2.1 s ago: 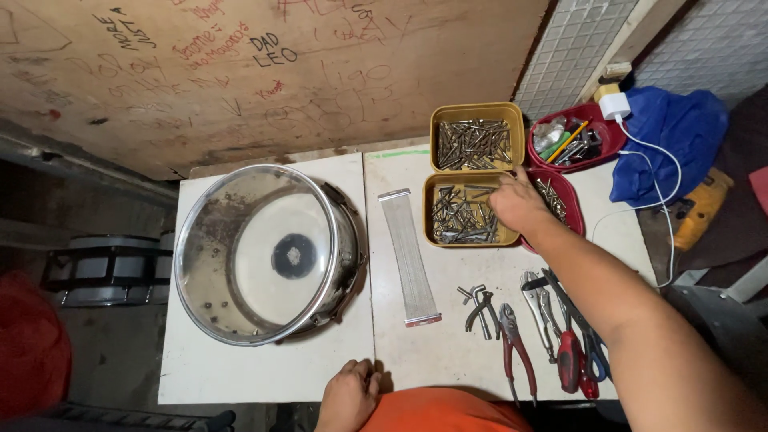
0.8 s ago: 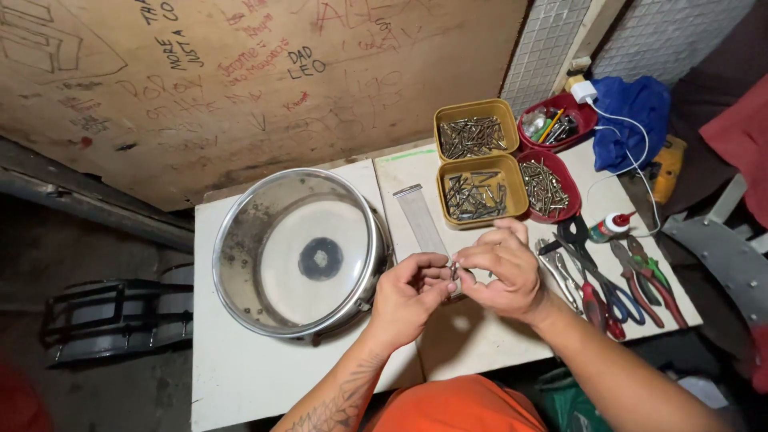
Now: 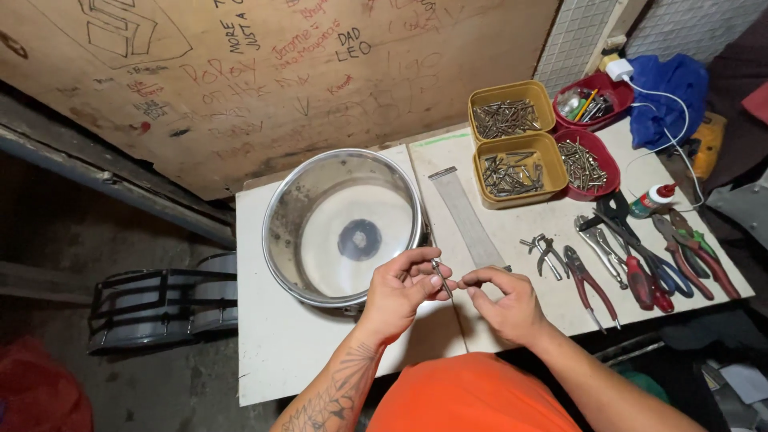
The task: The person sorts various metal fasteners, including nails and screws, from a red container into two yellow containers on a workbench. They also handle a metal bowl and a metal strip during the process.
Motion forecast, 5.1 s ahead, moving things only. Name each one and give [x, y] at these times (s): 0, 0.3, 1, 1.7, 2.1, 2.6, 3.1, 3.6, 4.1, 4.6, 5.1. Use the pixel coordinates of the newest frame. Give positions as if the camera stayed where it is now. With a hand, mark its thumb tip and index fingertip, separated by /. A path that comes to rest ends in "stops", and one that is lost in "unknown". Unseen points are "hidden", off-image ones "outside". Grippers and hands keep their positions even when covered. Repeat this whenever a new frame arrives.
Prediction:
long silver screw: [442, 277] [407, 280] hidden hidden hidden hidden hidden hidden hidden hidden hidden
short metal threaded sleeve: [473, 286] [466, 298] [435, 303] [416, 279] [412, 279] hidden hidden hidden hidden hidden hidden
left hand: [440, 280]/[438, 252] [400, 277]/[401, 268] [398, 276]/[396, 282] [404, 279]/[400, 279] [399, 282]/[394, 280] [404, 280]/[394, 279] [403, 280]/[392, 278] [402, 278]/[394, 279] [405, 285]/[395, 279] [398, 279]/[395, 276] [400, 280]/[397, 276]
right hand: [470, 287]/[462, 279] [458, 303]/[448, 296] [434, 309]/[430, 305] [412, 285]/[406, 278] [414, 283]/[407, 273] [413, 284]/[406, 276] [411, 282]/[405, 275] [410, 284]/[404, 274] [409, 282]/[404, 275] [413, 281]/[409, 278] [412, 283]/[412, 277]

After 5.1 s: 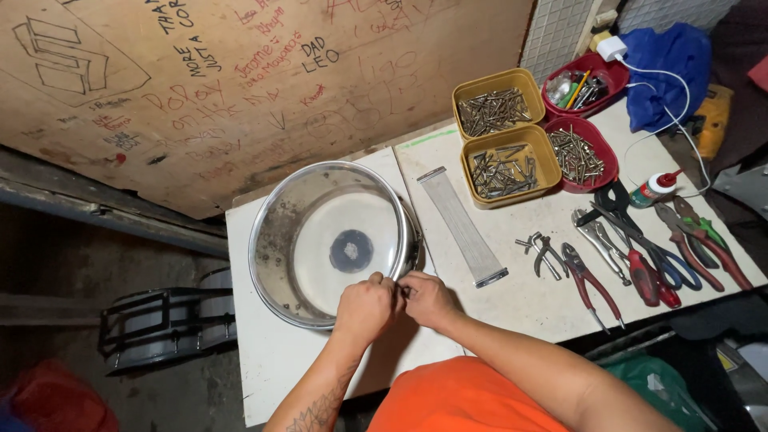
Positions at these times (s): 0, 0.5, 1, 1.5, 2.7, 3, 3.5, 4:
short metal threaded sleeve: hidden [417, 297] [467, 297] [529, 267] [577, 155] hidden hidden hidden
left hand: [390, 296]/[387, 292] [391, 298]/[393, 295] [456, 294]/[455, 289] [506, 261]/[501, 262] [484, 200]/[479, 207] [484, 201]/[477, 207] [486, 197]/[477, 205] [526, 180]/[520, 181]
right hand: [403, 298]/[402, 292] [409, 305]/[410, 303] [461, 301]/[456, 291] [515, 270]/[516, 262] [572, 159]/[566, 150] [515, 176]/[513, 176] [513, 170]/[522, 172] [522, 169]/[528, 167]

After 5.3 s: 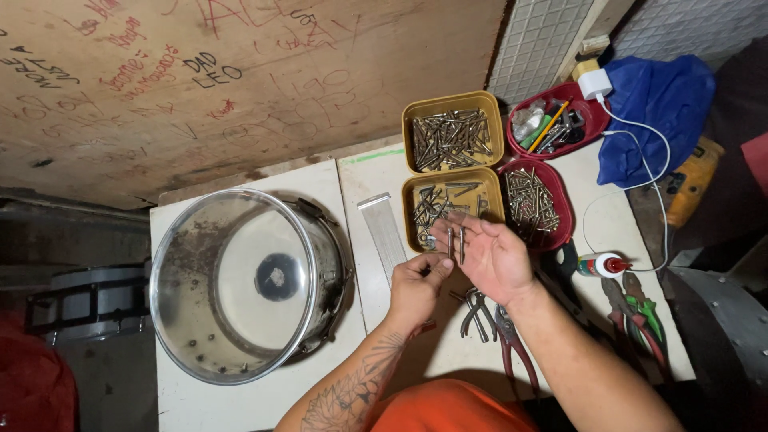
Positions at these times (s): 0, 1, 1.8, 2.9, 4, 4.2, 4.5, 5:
long silver screw: hidden hidden [426, 287] hidden hidden hidden [414, 335] [375, 390]
short metal threaded sleeve: [462, 245] [463, 247] [548, 223] [476, 211] hidden hidden hidden hidden
left hand: [451, 259]/[452, 261] [451, 263]/[454, 269] [427, 308]/[422, 310] [442, 276]/[447, 280] [438, 301]/[432, 315] [441, 309]/[427, 324] [408, 340]/[414, 344] [374, 384]/[368, 383]
right hand: [482, 220]/[452, 213] [487, 225]/[455, 215] [542, 233]/[545, 210] [478, 214]/[465, 201] [456, 298]/[439, 265] [446, 315]/[425, 287] [423, 338]/[407, 315] [376, 383]/[376, 350]

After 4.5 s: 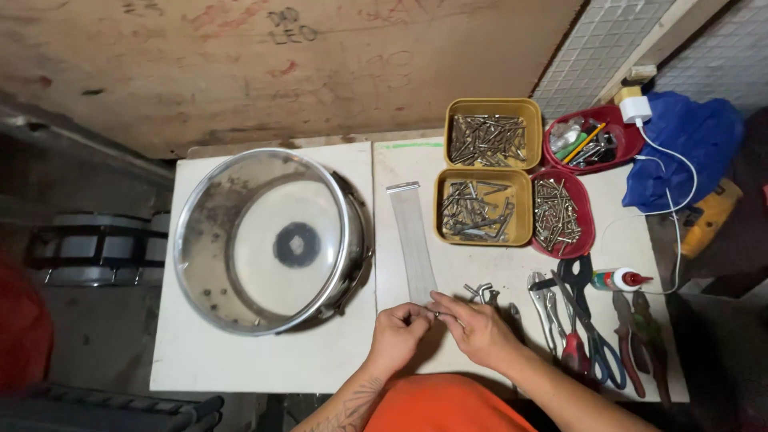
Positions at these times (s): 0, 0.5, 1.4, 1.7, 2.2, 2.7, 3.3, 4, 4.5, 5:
long silver screw: [432, 314] [389, 360] [311, 325] hidden hidden hidden hidden hidden hidden hidden
left hand: [425, 319]/[431, 323] [389, 354]/[383, 352] [308, 326]/[306, 322] [311, 326]/[312, 322] [303, 331]/[307, 324] [308, 325]/[305, 321] [305, 331]/[305, 322] [303, 329]/[300, 326] stops
right hand: [443, 317]/[432, 292] [389, 354]/[392, 324] [329, 328]/[328, 312] [331, 325]/[325, 311] [330, 321]/[322, 309] [325, 326]/[319, 312] [322, 323]/[317, 314] [327, 324]/[316, 317] stops

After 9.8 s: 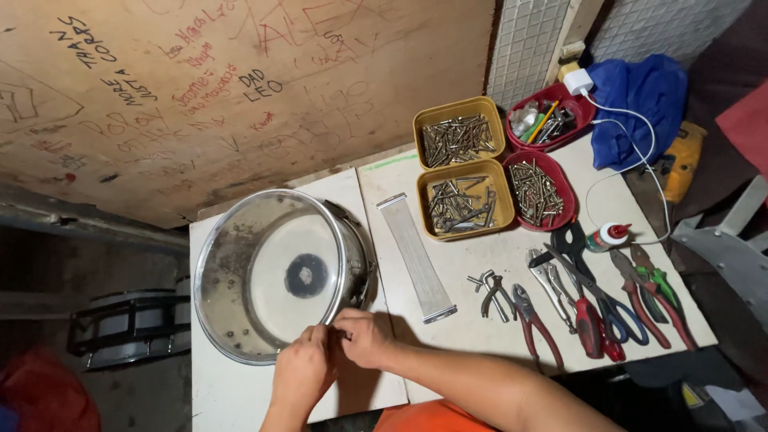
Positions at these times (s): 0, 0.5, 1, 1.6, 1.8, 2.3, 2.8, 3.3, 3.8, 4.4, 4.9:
yellow pencil: [542, 121] [542, 121] [542, 121] [542, 121] [542, 121] [542, 128] [565, 108] [583, 79] [581, 88] [557, 150] [546, 193]
silver metal drum key: hidden hidden hidden hidden hidden hidden [552, 114] [558, 91] [544, 107] [531, 166] [531, 185]
left hand: [327, 353]/[324, 343] [324, 339]/[315, 346] [362, 330]/[357, 332] [392, 323]/[394, 320] [396, 326]/[395, 329] [402, 325]/[390, 339] [407, 327]/[392, 337] [410, 328]/[395, 338] stops
right hand: [344, 334]/[332, 334] [337, 337]/[331, 335] [365, 333]/[363, 329] [559, 168]/[554, 165] [566, 139]/[566, 136] [554, 130]/[535, 127] [570, 108]/[556, 101] [571, 92]/[572, 80] [557, 113]/[550, 102] [545, 166]/[538, 159] [545, 201]/[530, 192]

